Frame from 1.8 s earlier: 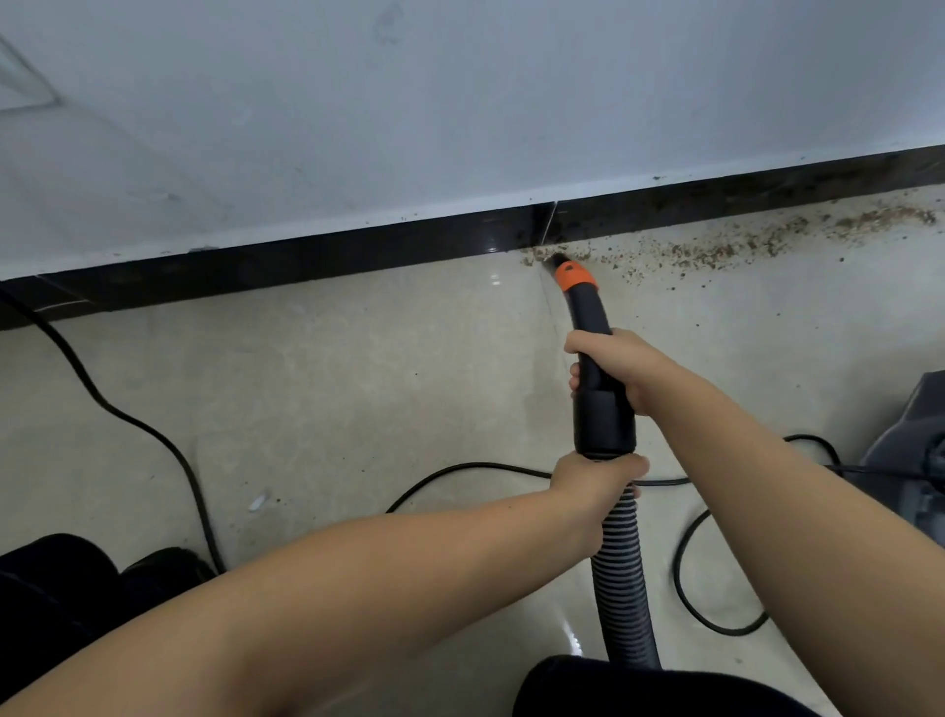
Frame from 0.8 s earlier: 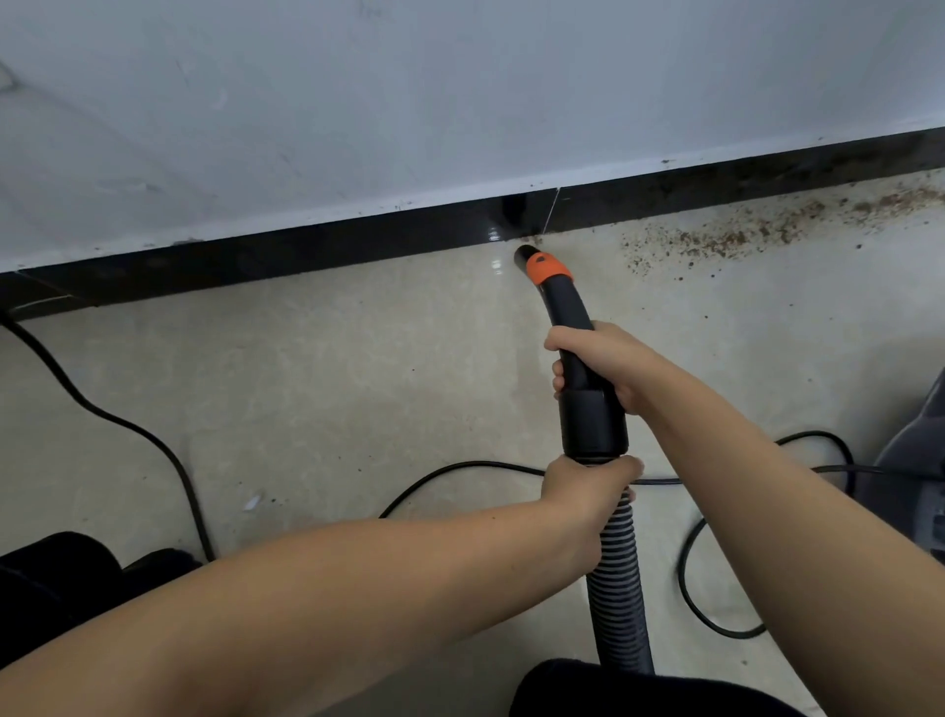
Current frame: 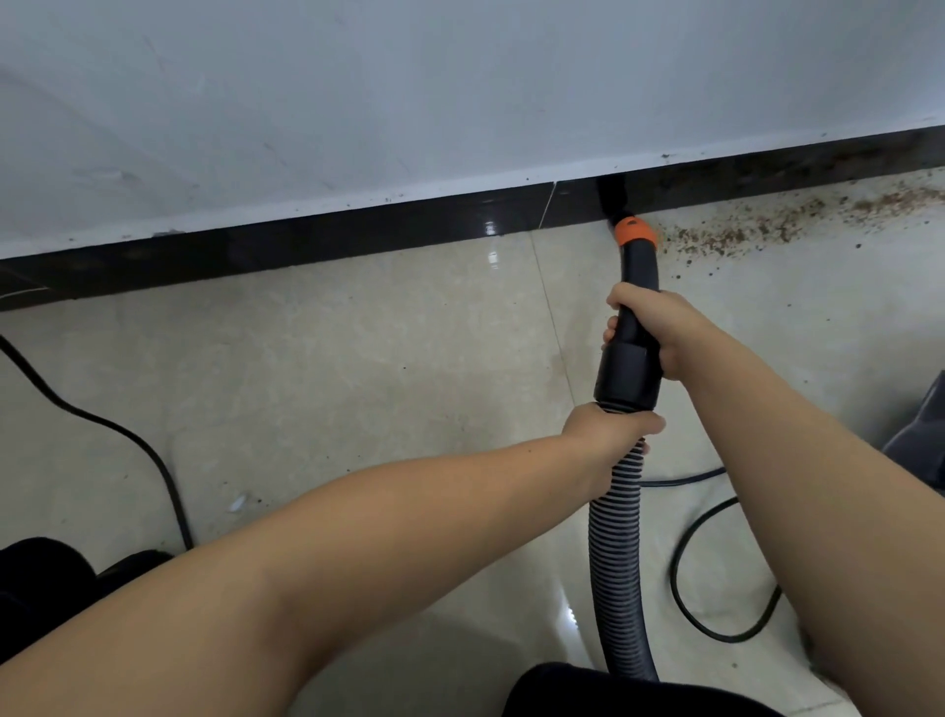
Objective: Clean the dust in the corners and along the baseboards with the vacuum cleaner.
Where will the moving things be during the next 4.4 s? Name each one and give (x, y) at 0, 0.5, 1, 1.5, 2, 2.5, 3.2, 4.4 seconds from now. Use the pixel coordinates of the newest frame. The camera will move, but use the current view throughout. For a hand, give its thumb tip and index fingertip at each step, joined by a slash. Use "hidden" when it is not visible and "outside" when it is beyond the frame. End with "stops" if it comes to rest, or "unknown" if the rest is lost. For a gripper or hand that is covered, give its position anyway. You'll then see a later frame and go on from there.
vacuum hose with black and orange nozzle handle: (629, 370) (539, 402) (641, 480) (659, 484) (708, 478) (682, 436) (669, 425) (750, 393)
left hand: (662, 428)/(643, 426) (584, 456)/(569, 457) (682, 555)/(663, 548) (698, 559)/(684, 557) (742, 557)/(722, 553) (717, 504)/(700, 503) (699, 493)/(681, 491) (774, 453)/(756, 450)
right hand: (603, 305)/(609, 307) (500, 340)/(510, 337) (605, 405)/(616, 403) (620, 405)/(631, 403) (681, 402)/(692, 403) (652, 364)/(663, 363) (647, 357)/(657, 357) (734, 329)/(744, 332)

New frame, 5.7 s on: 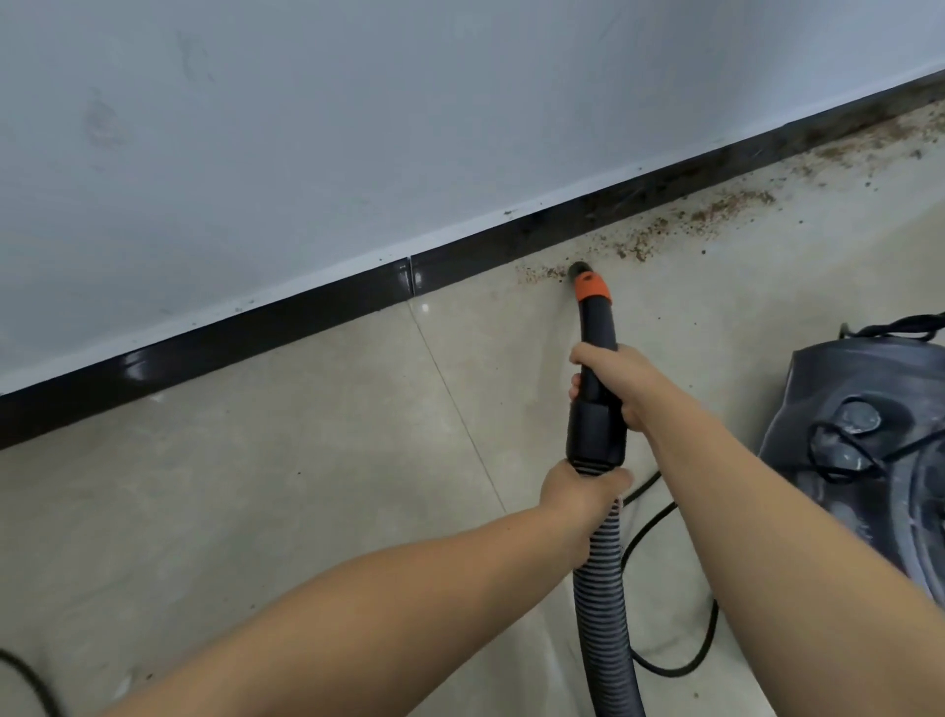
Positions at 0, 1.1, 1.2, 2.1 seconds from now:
vacuum hose with black and orange nozzle handle: (596, 424) (572, 407) (553, 426) (601, 340)
left hand: (628, 477)/(614, 477) (606, 457)/(588, 459) (589, 477)/(571, 479) (634, 400)/(610, 416)
right hand: (567, 362)/(576, 361) (543, 346)/(551, 346) (521, 365)/(531, 363) (578, 289)/(583, 295)

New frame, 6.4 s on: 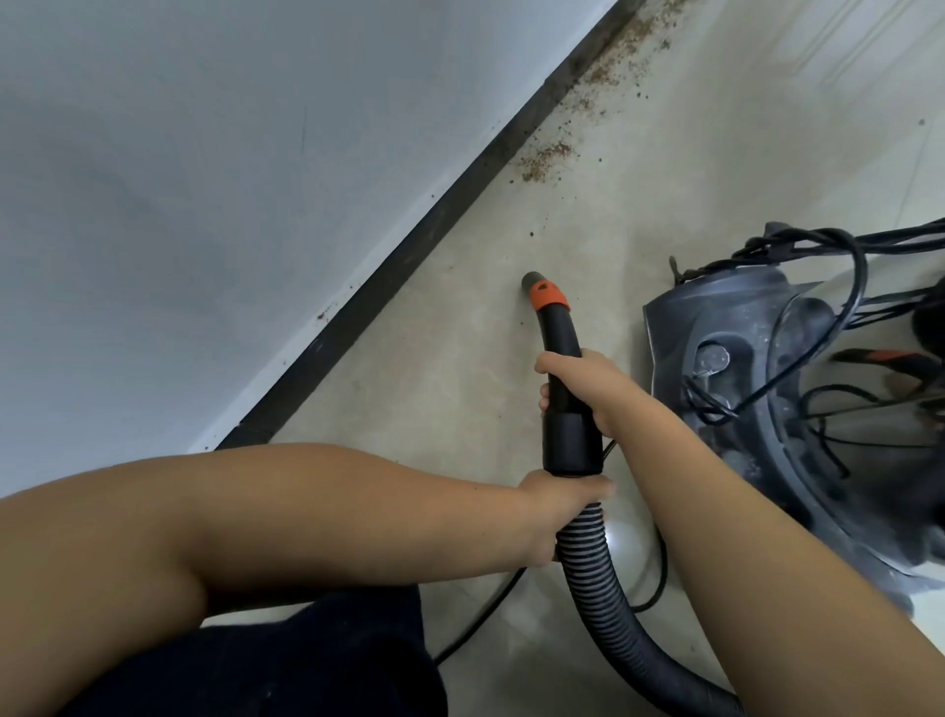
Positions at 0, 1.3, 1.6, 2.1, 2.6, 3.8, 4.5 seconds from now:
vacuum hose with black and orange nozzle handle: (571, 432) (539, 331) (530, 406) (675, 345) hidden hidden hidden
left hand: (615, 492)/(601, 493) (578, 374)/(567, 381) (579, 450)/(571, 461) (771, 430)/(766, 452) unknown
right hand: (535, 372)/(543, 370) (504, 282)/(512, 281) (478, 351)/(485, 346) (590, 241)/(598, 239) unknown

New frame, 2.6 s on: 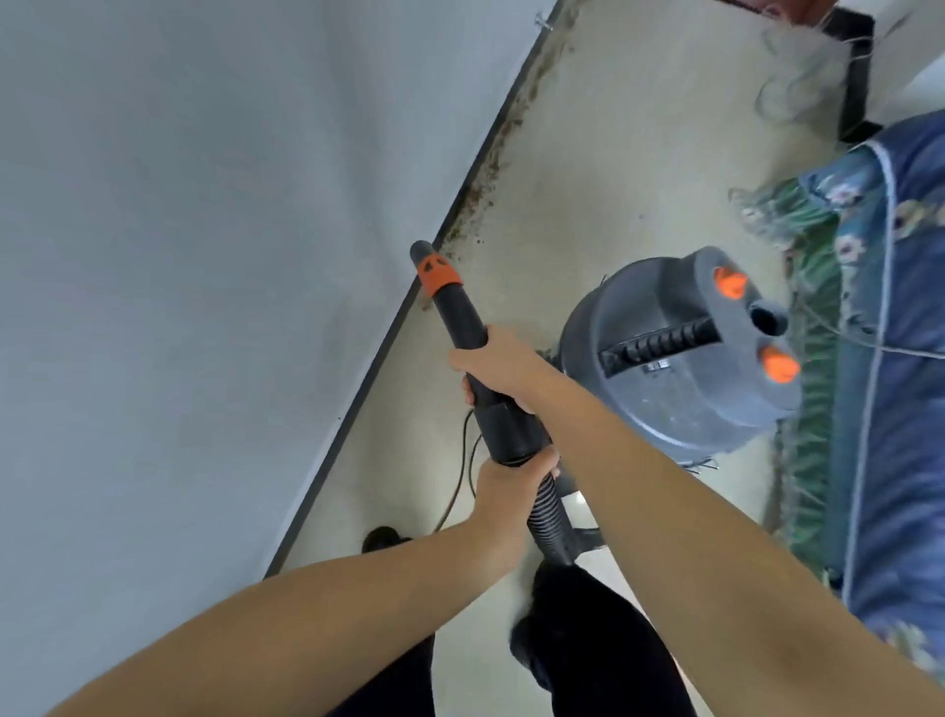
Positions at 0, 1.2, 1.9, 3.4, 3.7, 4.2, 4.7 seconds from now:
vacuum hose with black and orange nozzle handle: (508, 421) outside outside (622, 100) (564, 200) (548, 258) (543, 265)
left hand: (560, 459)/(556, 462) outside outside (643, 81)/(625, 106) (580, 185)/(568, 203) (563, 247)/(558, 257) (554, 253)/(554, 260)
right hand: (455, 366)/(462, 361) outside outside (588, 111)/(586, 109) (537, 209)/(536, 207) (528, 264)/(524, 263) (527, 277)/(524, 276)

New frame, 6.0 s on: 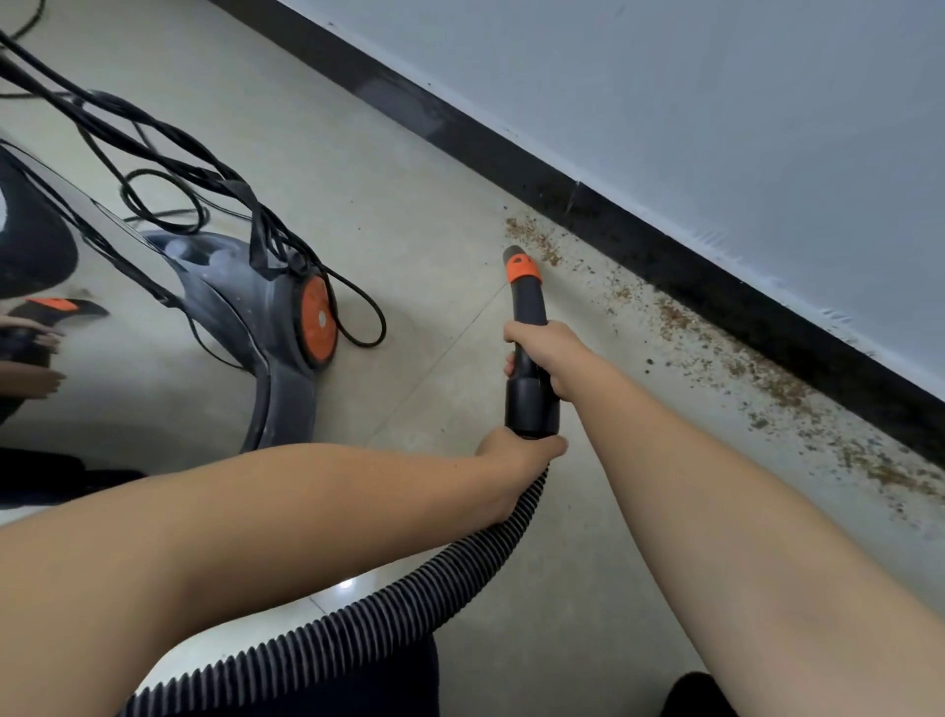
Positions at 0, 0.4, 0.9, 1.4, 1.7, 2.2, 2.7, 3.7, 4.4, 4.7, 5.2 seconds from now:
vacuum hose with black and orange nozzle handle: (532, 399) (530, 395) (555, 396) (516, 346) (554, 390) (589, 380) (547, 337) (632, 429) (549, 340) (545, 344) (561, 492)
left hand: (564, 445)/(547, 446) (558, 445)/(538, 442) (584, 443)/(566, 440) (544, 388)/(529, 388) (581, 439)/(564, 436) (615, 428)/(595, 424) (574, 380)/(560, 379) (653, 491)/(632, 476) (574, 387)/(561, 385) (571, 391)/(559, 390) (574, 559)/(560, 546)
right hand: (504, 341)/(512, 340) (512, 335)/(518, 336) (532, 336)/(540, 336) (494, 293)/(502, 291) (535, 330)/(542, 330) (568, 322)/(575, 323) (521, 286)/(527, 285) (623, 364)/(629, 367) (526, 287)/(534, 288) (521, 291)/(529, 290) (567, 419)/(576, 420)

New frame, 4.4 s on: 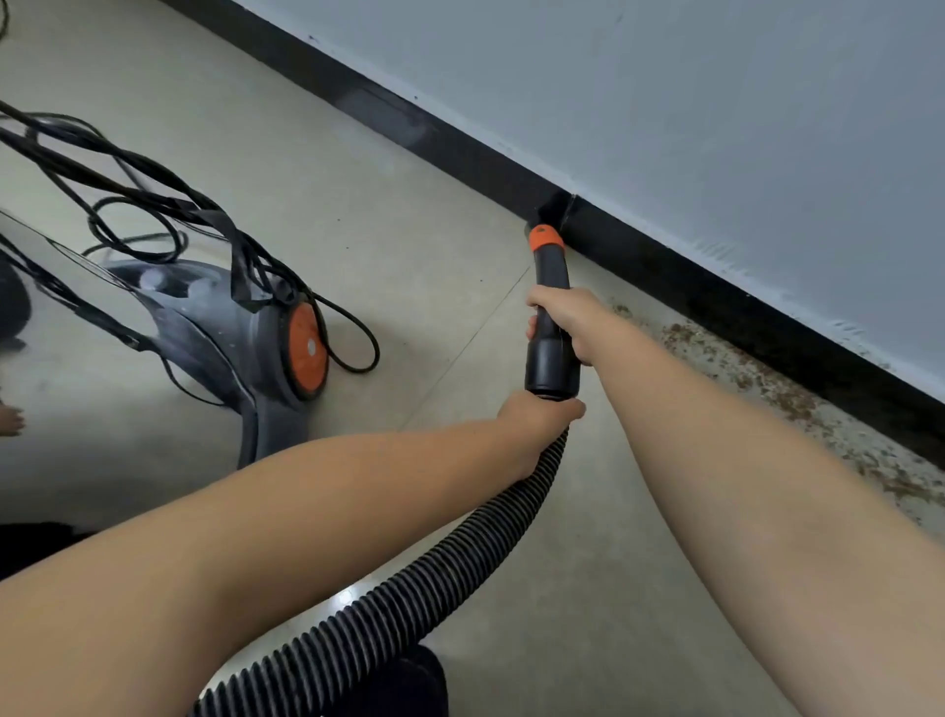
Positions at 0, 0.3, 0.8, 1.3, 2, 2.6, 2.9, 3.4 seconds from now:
vacuum hose with black and orange nozzle handle: (552, 362) (548, 367) (573, 526) (616, 547) (656, 557) (597, 471) (635, 488) (618, 466)
left hand: (581, 412)/(567, 410) (578, 416)/(565, 415) (591, 600)/(575, 585) (630, 627)/(619, 612) (668, 639)/(658, 625) (620, 542)/(607, 539) (654, 562)/(639, 553) (643, 537)/(626, 532)
right hand: (526, 307)/(534, 308) (520, 311)/(529, 309) (576, 447)/(584, 447) (619, 466)/(626, 465) (662, 475)/(670, 479) (582, 399)/(586, 398) (632, 414)/(634, 412) (605, 394)/(610, 394)

